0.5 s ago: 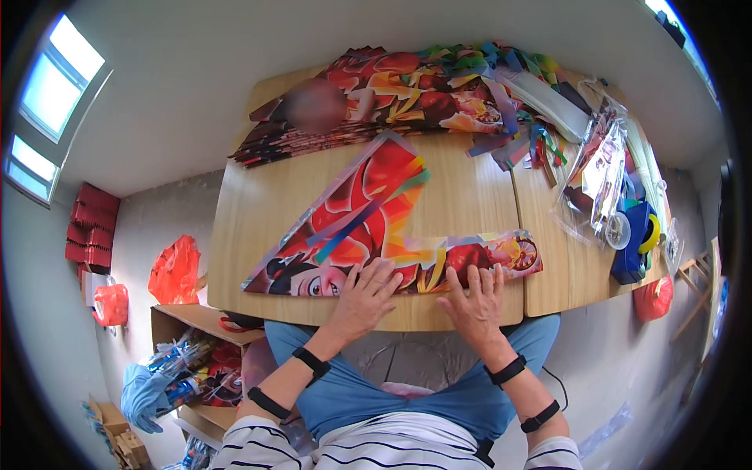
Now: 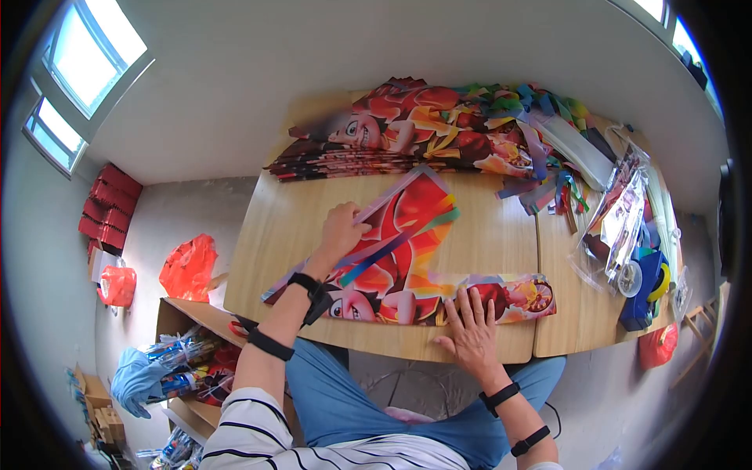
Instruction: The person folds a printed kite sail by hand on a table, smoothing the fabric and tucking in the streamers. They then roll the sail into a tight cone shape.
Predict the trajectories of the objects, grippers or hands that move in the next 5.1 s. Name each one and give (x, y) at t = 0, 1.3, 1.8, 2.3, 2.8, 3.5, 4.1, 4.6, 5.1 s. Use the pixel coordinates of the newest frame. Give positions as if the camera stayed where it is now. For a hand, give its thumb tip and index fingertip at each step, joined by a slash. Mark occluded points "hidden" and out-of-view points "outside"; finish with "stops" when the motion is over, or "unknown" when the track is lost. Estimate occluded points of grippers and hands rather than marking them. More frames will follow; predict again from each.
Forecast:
red printed kite sail with rainbow streamers: (388, 261) (390, 258) (378, 268) (373, 272) stops
left hand: (368, 231)/(358, 215) (369, 217)/(360, 212) (354, 230)/(348, 225) (346, 234)/(343, 229) (348, 234)/(344, 229) (348, 231)/(344, 228) (348, 233)/(343, 228) (341, 241)/(331, 235) (339, 240)/(331, 235)

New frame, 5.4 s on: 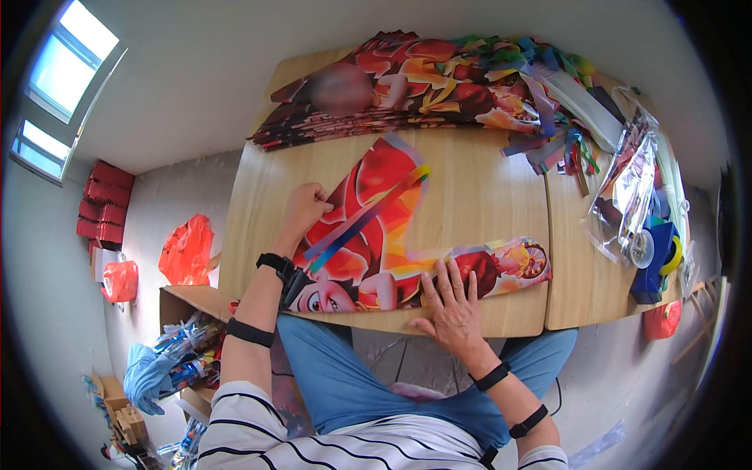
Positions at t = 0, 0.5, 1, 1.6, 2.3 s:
red printed kite sail with rainbow streamers: (368, 241) (359, 241) (362, 243) (367, 243) (352, 250)
left hand: (331, 208)/(323, 203) (406, 303)/(410, 264) (418, 331)/(423, 283) stops

